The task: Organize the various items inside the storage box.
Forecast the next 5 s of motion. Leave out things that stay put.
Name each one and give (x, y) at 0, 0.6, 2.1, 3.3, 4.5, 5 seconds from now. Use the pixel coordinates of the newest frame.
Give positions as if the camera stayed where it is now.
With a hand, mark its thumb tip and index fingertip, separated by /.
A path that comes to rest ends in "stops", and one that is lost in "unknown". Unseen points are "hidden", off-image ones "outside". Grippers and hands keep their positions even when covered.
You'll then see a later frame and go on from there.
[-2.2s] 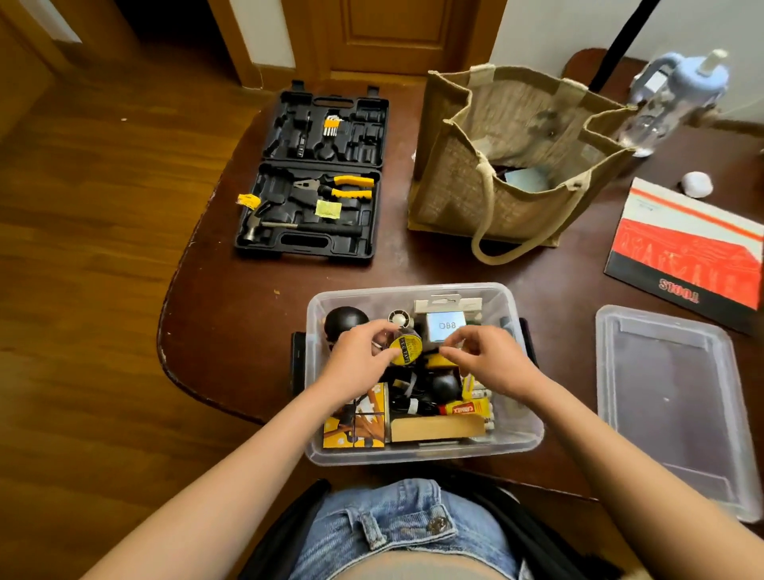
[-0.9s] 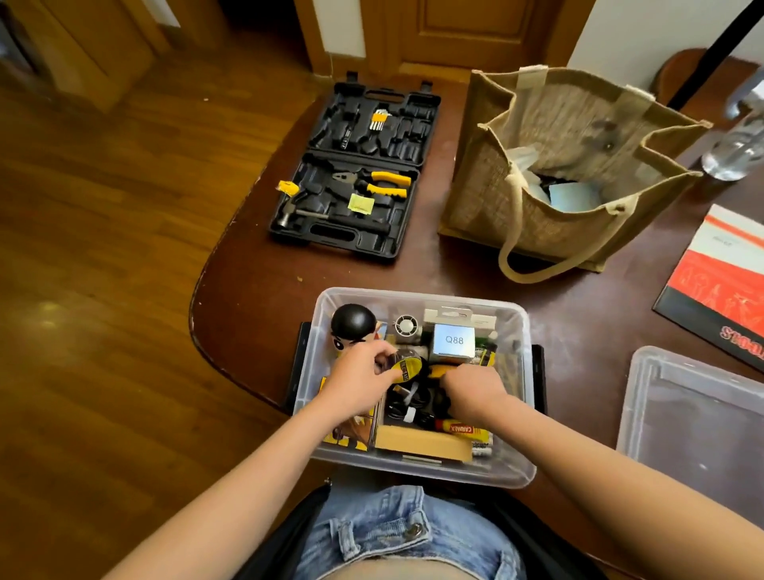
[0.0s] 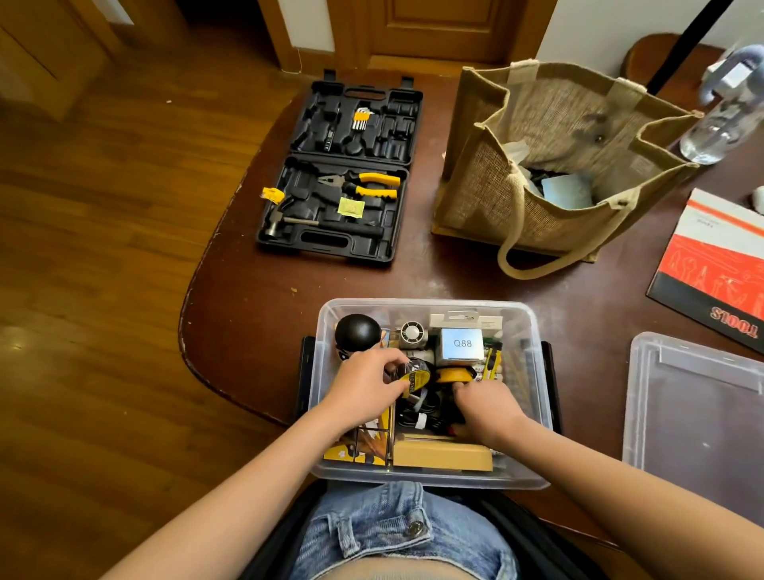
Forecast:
tape roll with yellow label: (415, 377) (441, 399) hidden hidden hidden hidden
black rounded case: (451, 408) (486, 416) (495, 416) (482, 420) (485, 424) (480, 414)
yellow lip balm tube with red cap: (458, 431) (458, 431) (458, 431) (437, 404) (463, 378) (466, 387)
yellow utility knife: (493, 364) (491, 372) (491, 384) (492, 370) stops
left hand: (411, 375)/(412, 355) (432, 397)/(441, 382) (466, 420)/(468, 413) (424, 406)/(426, 395) (459, 393)/(448, 391) (463, 404)/(452, 401)
right hand: (450, 416)/(461, 395) (477, 426)/(493, 414) (494, 422)/(508, 423) (482, 432)/(486, 409) (491, 436)/(481, 405) (491, 420)/(486, 405)

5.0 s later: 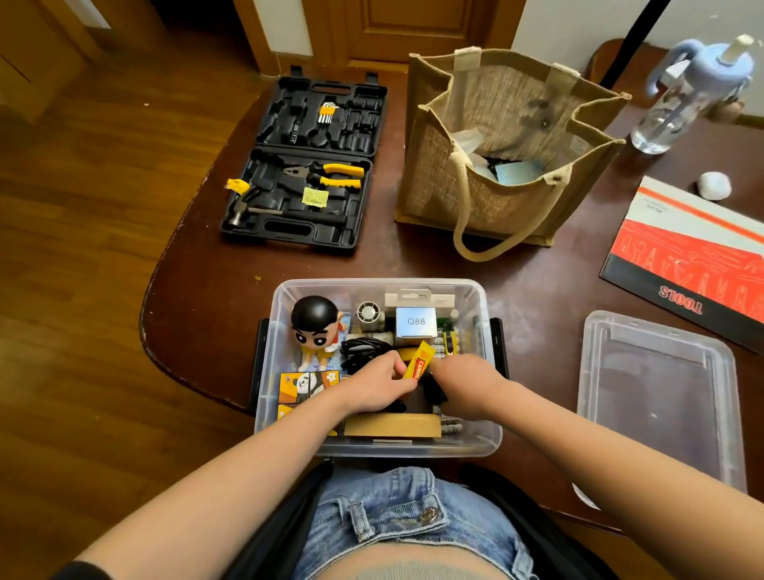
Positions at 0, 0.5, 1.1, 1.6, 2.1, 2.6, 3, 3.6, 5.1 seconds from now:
black rounded case: (434, 390) (416, 392) (405, 387) (413, 389) stops
yellow lip balm tube with red cap: (418, 362) (385, 347) (385, 352) (386, 356) (382, 359) (412, 343) (426, 347) (411, 408) (404, 408)
left hand: (417, 380)/(406, 377) (388, 362)/(375, 357) (385, 367)/(385, 355) (383, 367)/(382, 360) (379, 366)/(380, 360) (410, 362)/(404, 352) (401, 367)/(397, 368) (384, 395)/(386, 391) (377, 401)/(384, 410)
right hand: (444, 395)/(440, 381) (403, 397)/(426, 395) (395, 386)/(423, 387) (413, 382)/(428, 382) (415, 394)/(433, 383) (406, 361)/(404, 356) (427, 347)/(425, 360) (443, 399)/(434, 401) (411, 410)/(426, 393)

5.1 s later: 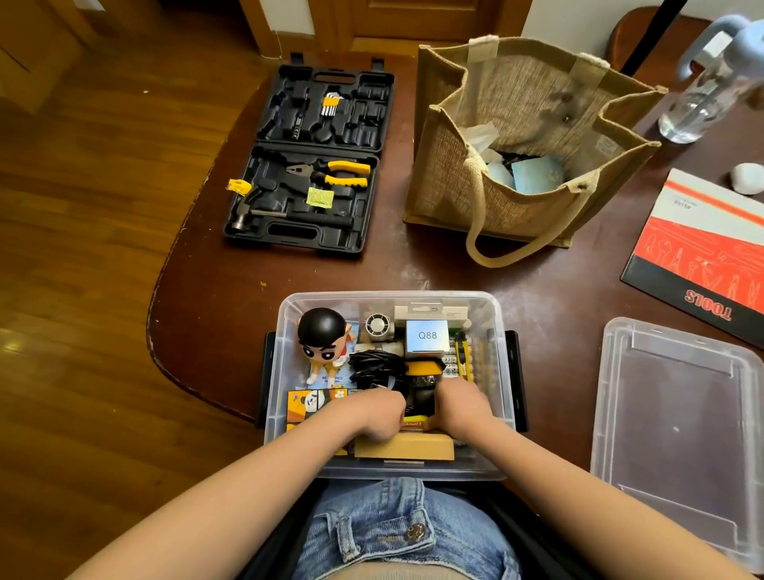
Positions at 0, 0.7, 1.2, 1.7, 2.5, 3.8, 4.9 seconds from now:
left hand: (387, 416)/(394, 424) (399, 404)/(406, 410) (400, 401)/(405, 406) (399, 401)/(400, 406) (391, 381)/(401, 385) (365, 373)/(381, 352) (373, 357)/(380, 348)
right hand: (422, 423)/(438, 405) (443, 399)/(439, 401) (447, 405)/(443, 407) (452, 400)/(445, 399) (471, 370)/(470, 343) (431, 377)/(451, 396) (416, 381)/(436, 392)

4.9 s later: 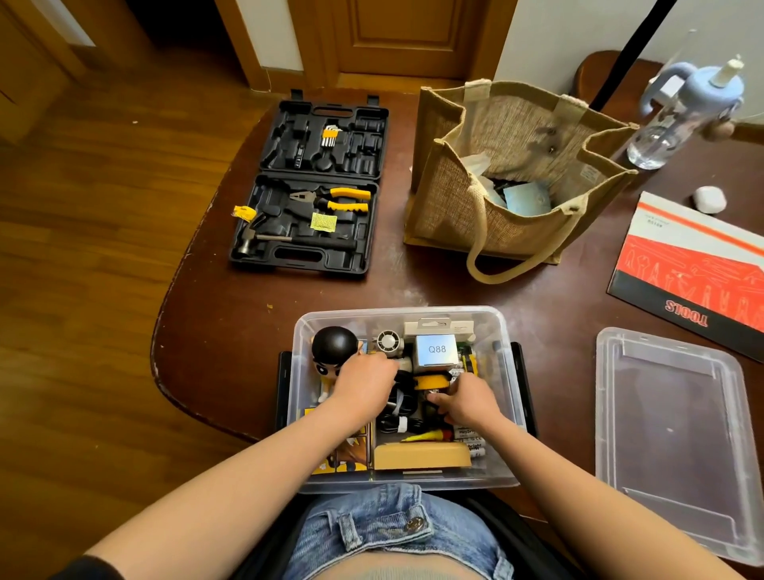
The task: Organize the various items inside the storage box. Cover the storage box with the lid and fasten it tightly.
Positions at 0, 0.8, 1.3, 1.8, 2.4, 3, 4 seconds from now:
left hand: (385, 373)/(391, 364) (395, 365)/(390, 363) (395, 346)/(386, 328) (398, 344)/(385, 325) (381, 340)/(382, 316) (300, 342)/(296, 320) (315, 330)/(311, 302)
right hand: (426, 395)/(445, 405) (432, 387)/(447, 396) (438, 395)/(446, 401) (439, 393)/(448, 410) (449, 409)/(457, 416) (497, 366)/(505, 348) (514, 372)/(506, 362)

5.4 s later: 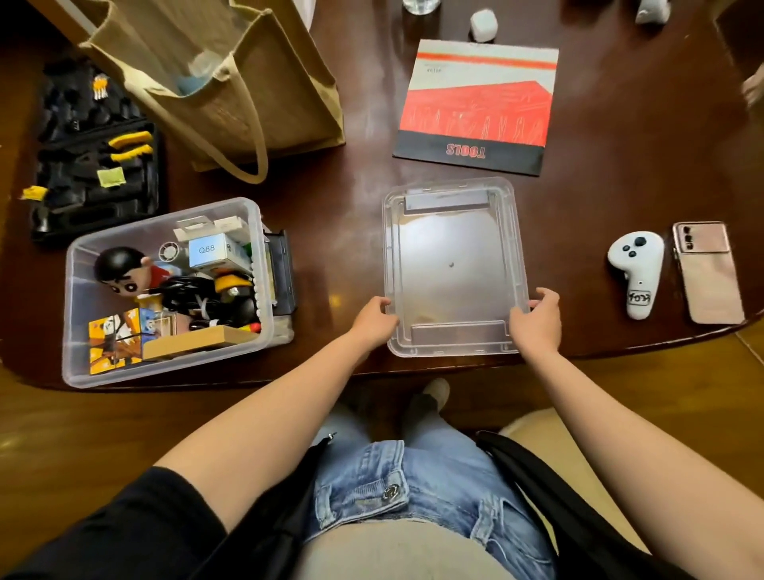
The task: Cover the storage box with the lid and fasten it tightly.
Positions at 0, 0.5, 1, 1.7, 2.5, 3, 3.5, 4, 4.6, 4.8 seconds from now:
clear plastic lid: (454, 267) (415, 235) (315, 248) (177, 283) (194, 290) (194, 294) (188, 293) (188, 289) (191, 287) (196, 288)
left hand: (393, 319)/(388, 301) (378, 356)/(383, 288) (255, 272)/(267, 253) (47, 285)/(62, 289) (69, 288)/(64, 272) (96, 249)/(77, 220) (73, 287)/(52, 273) (71, 284)/(52, 269) (37, 278)/(87, 286) (54, 274)/(96, 286)
right hand: (518, 309)/(538, 293) (441, 228)/(456, 248) (349, 194)/(342, 198) (233, 226)/(250, 199) (247, 239)/(258, 216) (214, 219)/(227, 186) (221, 241)/(237, 205) (241, 236)/(276, 211) (285, 250)/(276, 271) (268, 248)/(261, 264)

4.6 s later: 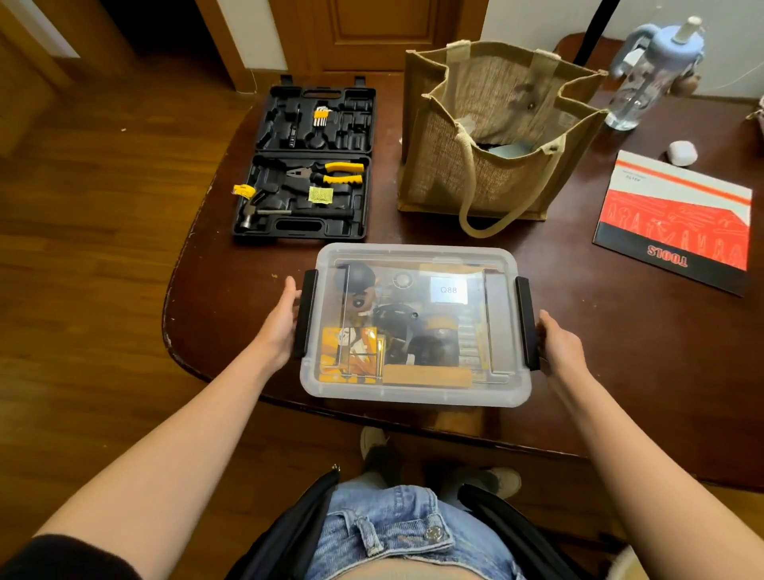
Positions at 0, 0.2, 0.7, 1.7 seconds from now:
left hand: (295, 279)/(321, 296) (300, 277)/(328, 297) (302, 269)/(337, 295) (295, 286)/(317, 295)
right hand: (537, 312)/(529, 330) (517, 306)/(509, 319) (526, 291)/(504, 312) (530, 326)/(515, 331)

